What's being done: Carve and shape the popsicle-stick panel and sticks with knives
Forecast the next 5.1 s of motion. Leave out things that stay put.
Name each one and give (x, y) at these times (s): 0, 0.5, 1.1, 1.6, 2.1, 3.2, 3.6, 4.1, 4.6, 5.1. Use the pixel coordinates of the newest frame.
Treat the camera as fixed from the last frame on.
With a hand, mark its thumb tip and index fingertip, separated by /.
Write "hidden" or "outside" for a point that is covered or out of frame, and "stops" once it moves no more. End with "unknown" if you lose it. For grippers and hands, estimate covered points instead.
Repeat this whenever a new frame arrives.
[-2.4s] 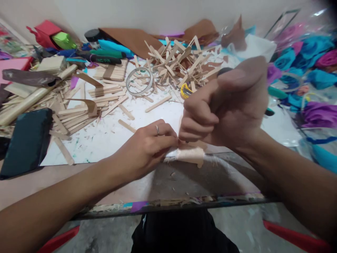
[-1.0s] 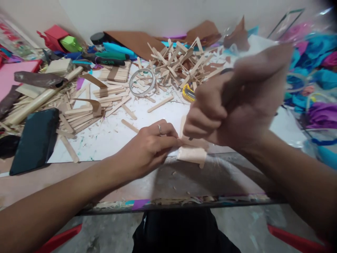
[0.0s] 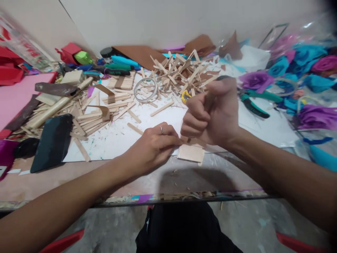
wooden-handled carving knife: (210, 102) (273, 52) (166, 115) stops
narrow popsicle stick: (186, 143) (191, 131) (179, 118) (176, 125) (183, 120) (131, 82) (119, 81) (152, 103) (157, 109) (159, 111)
flat popsicle stick: (162, 108) (162, 108) (162, 108) (162, 108) (162, 108) (162, 108) (154, 111) (162, 108) (165, 114) (165, 113)
left hand: (177, 145)/(185, 147) (183, 137)/(181, 141) (184, 131)/(177, 136) (178, 134)/(173, 137) (179, 128)/(175, 136) (137, 88)/(130, 86) (129, 81)/(127, 89) (156, 110)/(155, 112) (161, 116)/(163, 116) (165, 117)/(165, 115)
right hand: (206, 72)/(215, 117) (280, 9)/(251, 76) (175, 130)/(180, 133) (172, 133)/(177, 136) (176, 128)/(182, 129) (182, 113)/(180, 117) (164, 107)/(164, 112) (168, 111)/(171, 116) (169, 113)/(172, 122) (168, 112)/(170, 125)

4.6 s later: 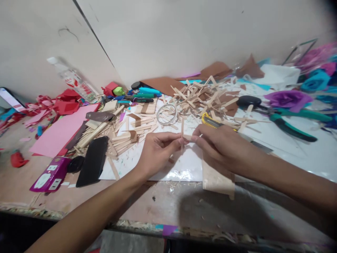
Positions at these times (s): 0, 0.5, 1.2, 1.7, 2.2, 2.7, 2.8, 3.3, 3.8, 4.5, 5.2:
wooden-handled carving knife: (191, 139) (191, 139) (191, 139) (191, 139) (191, 139) (191, 139) (191, 139) (191, 139) (191, 139) (195, 131) (247, 121)
narrow popsicle stick: (182, 134) (184, 137) (185, 135) (184, 138) (185, 139) (186, 139) (185, 140) (187, 141) (189, 137) (210, 171) (216, 170)
flat popsicle stick: (190, 138) (191, 138) (191, 137) (191, 141) (191, 141) (191, 142) (191, 142) (191, 143) (202, 116) (194, 136) (194, 136)
left hand: (186, 141)/(187, 140) (191, 142)/(190, 140) (193, 142)/(183, 139) (190, 145)/(182, 146) (190, 146)/(182, 148) (193, 146)/(183, 150) (193, 147)/(183, 150) (194, 148)/(185, 150) (194, 141)/(186, 137) (198, 167)/(209, 169) (199, 166)/(210, 159)
right hand: (194, 138)/(197, 145) (194, 139)/(195, 149) (196, 139)/(196, 147) (194, 143)/(197, 152) (194, 143)/(200, 154) (196, 143)/(200, 155) (197, 142)/(200, 155) (196, 143)/(199, 157) (206, 119)/(206, 130) (199, 131)/(201, 133) (233, 122)/(246, 118)

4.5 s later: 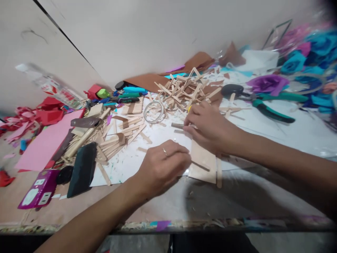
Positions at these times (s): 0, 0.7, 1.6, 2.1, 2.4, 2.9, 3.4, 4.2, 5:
wooden-handled carving knife: (181, 126) (219, 113) (216, 128) (224, 128) (225, 132) (224, 136) (224, 141) (218, 141) hidden
narrow popsicle stick: (196, 164) (201, 163) (201, 164) (203, 164) (203, 163) stops
left hand: (185, 162)/(194, 163) (185, 161)/(195, 153) (191, 179)/(198, 169) (196, 198)/(202, 173) (197, 202)/(207, 171) (198, 204)/(206, 173) (198, 205)/(204, 173) (197, 200)/(206, 174) (200, 197)/(206, 175)
right hand: (184, 126)/(187, 128) (205, 116)/(218, 110) (202, 135)/(211, 138) (206, 133)/(217, 139) (206, 139)/(220, 145) (202, 146)/(218, 152) (203, 152)/(215, 157) (200, 155)/(208, 161) unknown

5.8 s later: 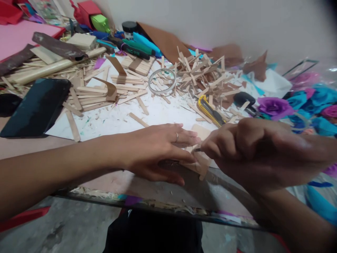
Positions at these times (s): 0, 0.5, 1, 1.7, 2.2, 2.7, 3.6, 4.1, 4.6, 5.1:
wooden-handled carving knife: (199, 149) (199, 149) (276, 139) (200, 149) (200, 150) (198, 149) (207, 148) (203, 149) (201, 148) (199, 149)
left hand: (183, 182)/(196, 168) (185, 184)/(201, 173) (184, 185)/(196, 165) (186, 187)/(201, 170) (187, 186)/(205, 171) (187, 185)/(203, 169) (187, 187)/(200, 168) (181, 186)/(195, 165) (185, 185)/(193, 162) (185, 186)/(200, 168)

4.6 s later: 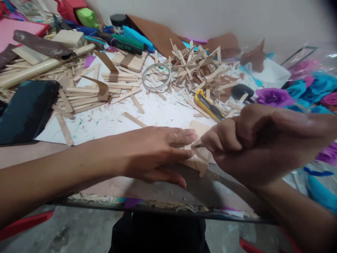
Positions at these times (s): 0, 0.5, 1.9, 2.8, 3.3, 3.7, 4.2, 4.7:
wooden-handled carving knife: (199, 145) (197, 147) (218, 149) (218, 146) (215, 148) (213, 149) (211, 151) (206, 152)
left hand: (185, 184)/(192, 160) (185, 185)/(200, 166) (190, 180)/(191, 155) (183, 190)/(201, 160) (189, 187)/(193, 165) (189, 179)/(190, 160) (189, 175)/(194, 158) (189, 175)/(191, 157)

